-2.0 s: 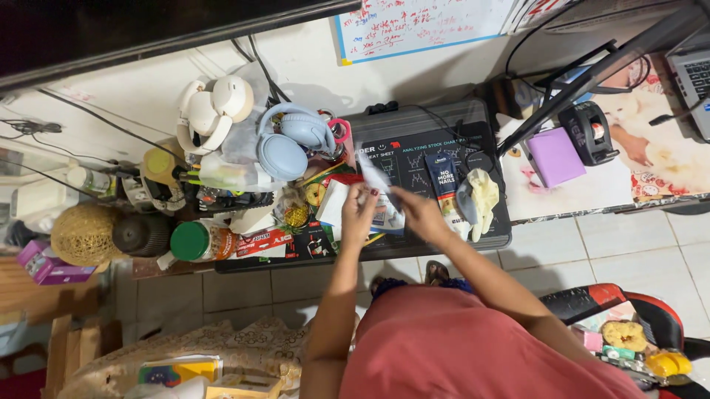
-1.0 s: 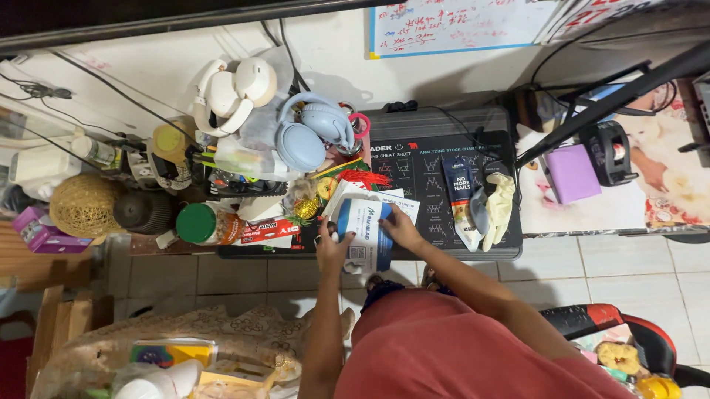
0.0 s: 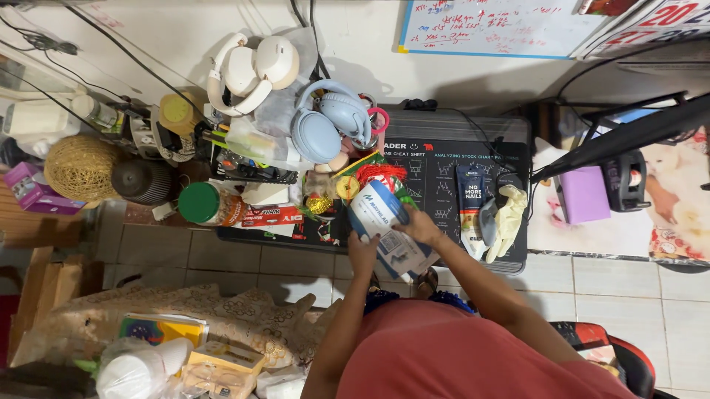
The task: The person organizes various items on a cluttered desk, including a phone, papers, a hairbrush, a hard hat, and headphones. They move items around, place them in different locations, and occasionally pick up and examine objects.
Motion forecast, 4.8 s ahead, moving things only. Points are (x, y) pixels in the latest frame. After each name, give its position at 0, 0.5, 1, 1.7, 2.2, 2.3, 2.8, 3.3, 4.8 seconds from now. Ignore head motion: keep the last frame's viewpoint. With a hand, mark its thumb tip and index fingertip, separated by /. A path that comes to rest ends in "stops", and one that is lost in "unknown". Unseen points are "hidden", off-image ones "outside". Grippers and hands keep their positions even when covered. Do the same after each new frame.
stack of blue and white papers: (390, 231) (398, 230) (421, 239) (458, 243) (376, 252) (354, 266) outside outside hidden
green KitKat bag: (375, 173) (375, 173) (375, 173) (375, 173) (375, 173) (375, 173) hidden hidden (384, 224)
left hand: (377, 235)/(361, 230) (375, 227)/(365, 221) (367, 201)/(367, 201) (389, 214)/(387, 210) (369, 267)/(359, 257) (348, 288)/(336, 278) outside outside (366, 256)/(349, 244)
right hand: (394, 228)/(401, 209) (409, 225)/(426, 202) (433, 245)/(441, 218) (466, 243)/(464, 221) (379, 229)/(376, 222) (355, 245)/(351, 237) outside outside (398, 207)/(415, 182)

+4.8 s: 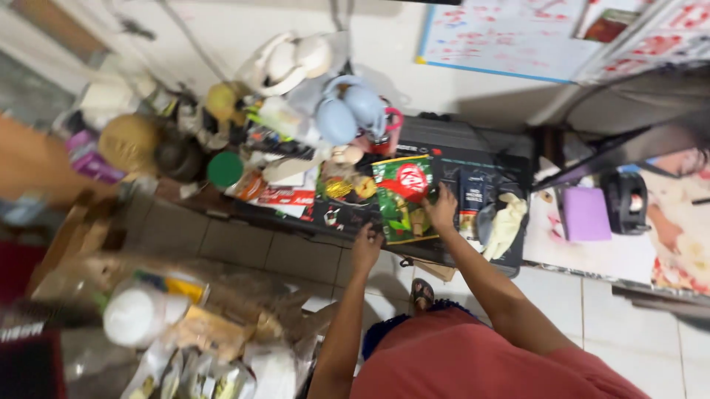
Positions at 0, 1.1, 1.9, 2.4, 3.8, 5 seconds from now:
green KitKat bag: (406, 198) (521, 243) (677, 393) (658, 382) stops
gold pineapple ornament with red tassel: (338, 188) (386, 191) (396, 195) (404, 199) (412, 194) (471, 200)
black scrunchie: (367, 164) (367, 164) (367, 164) (367, 164) (367, 164) (398, 164)
left hand: (382, 233)/(369, 221) (410, 184)/(415, 192) (589, 330)/(591, 298) (561, 307)/(566, 312) (387, 190)/(375, 179) (288, 194)/(281, 193)
right hand: (420, 197)/(440, 177) (538, 254)/(535, 246) (622, 390)/(620, 388) (564, 323)/(577, 311) (404, 196)/(415, 192) (399, 179)/(392, 167)

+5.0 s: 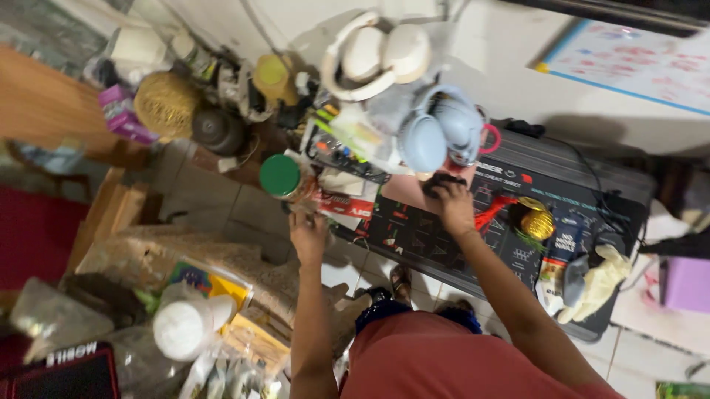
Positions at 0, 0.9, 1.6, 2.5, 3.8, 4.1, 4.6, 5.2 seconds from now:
black scrunchie: (443, 185) (301, 383) (229, 389) hidden hidden hidden hidden hidden
small crumpled white tissue: hidden hidden hidden (367, 222) (428, 298) (436, 220) (433, 193) (418, 207)
left hand: (317, 213)/(309, 211) (321, 386)/(312, 384) outside (368, 225)/(368, 218) (430, 269)/(440, 268) (433, 220)/(437, 220) (430, 193)/(437, 187) (416, 206)/(418, 200)
right hand: (442, 202)/(435, 188) (313, 390)/(301, 394) outside (468, 249)/(464, 234) (477, 249)/(477, 230) (480, 250)/(479, 232) (461, 235)/(462, 218) (464, 232)/(464, 218)

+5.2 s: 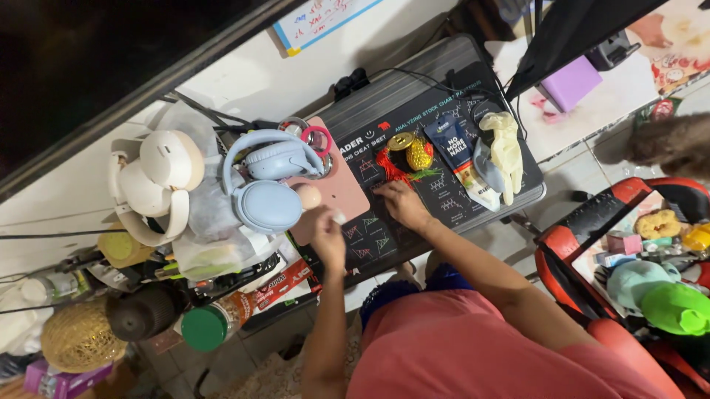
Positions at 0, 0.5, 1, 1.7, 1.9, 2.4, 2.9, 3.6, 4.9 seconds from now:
light blue headphones: (270, 182) (270, 182) (270, 182) (276, 177) (273, 184) (473, 177) (601, 185) (640, 173) outside
small crumpled white tissue: (338, 218) (351, 215) (382, 246) (312, 255) (322, 251) (410, 176) hidden hidden hidden
left hand: (336, 219)/(333, 213) (347, 225)/(348, 213) (371, 246)/(373, 241) (312, 259)/(311, 255) (321, 253)/(322, 247) (402, 175)/(411, 164) (628, 181)/(648, 182) (630, 129)/(670, 117) outside
right hand: (387, 202)/(376, 193) (386, 202)/(376, 193) (354, 184)/(347, 153) (248, 155)/(246, 145) (268, 153)/(261, 149) (503, 199)/(503, 169) (624, 210)/(628, 182) (688, 199)/(691, 180) outside

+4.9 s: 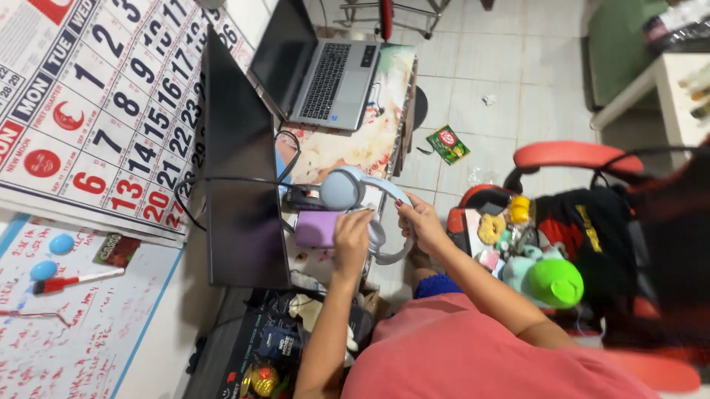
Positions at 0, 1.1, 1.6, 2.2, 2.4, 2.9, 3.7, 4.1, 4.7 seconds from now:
light blue headphones: (366, 211) (366, 110) (351, 109) (338, 58) (330, 46) (328, 33) (241, 40) (250, 77) (234, 38)
small crumpled white tissue: hidden hidden hidden (316, 49) (313, 54) (307, 65) hidden hidden (224, 108)
left hand: (372, 228)/(378, 219) (372, 129)/(375, 126) (326, 117)/(335, 132) (315, 57)/(310, 47) (339, 61)/(338, 44) (309, 63)/(293, 53) (210, 87)/(208, 99) (213, 102)/(211, 110) (235, 121)/(213, 106)
right hand: (400, 204)/(394, 199) (397, 103)/(385, 106) (378, 79)/(373, 89) (342, 32)/(341, 35) (339, 20)/(338, 22) (331, 8)/(327, 9) (249, 13)/(241, 1) (252, 65)/(250, 58) (272, 106)/(264, 94)

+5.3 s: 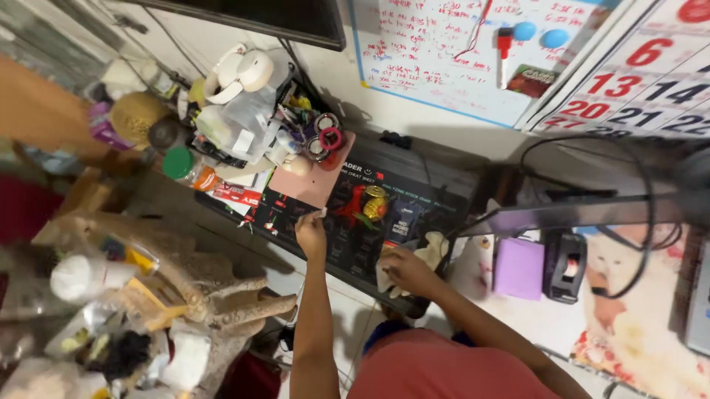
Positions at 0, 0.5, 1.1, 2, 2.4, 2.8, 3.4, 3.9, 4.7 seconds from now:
pink ring band: (331, 139) (331, 139) (331, 139) (321, 214) (327, 202) (297, 207) (324, 224) (353, 256) (483, 318)
beige makeup puffs: (296, 165) (296, 165) (296, 165) (296, 165) (296, 165) (294, 167) (320, 210) (360, 229) (492, 299)
small crumpled white tissue: (322, 213) (352, 249) (321, 240) (319, 185) (309, 229) (303, 216) (294, 198) (352, 204) hidden
left hand: (317, 219)/(318, 213) (337, 245)/(343, 242) (313, 237)/(320, 236) (310, 185)/(317, 181) (301, 229)/(311, 229) (283, 173)/(284, 153) (293, 208)/(312, 187) (346, 203)/(358, 201) (475, 295)/(489, 294)
right hand: (388, 274)/(381, 267) (362, 229)/(355, 224) (327, 175)/(333, 168) (317, 201)/(320, 199) (319, 201)/(322, 187) (292, 198)/(293, 187) (316, 203)/(319, 203) (357, 229)/(353, 219) (509, 315)/(509, 311)

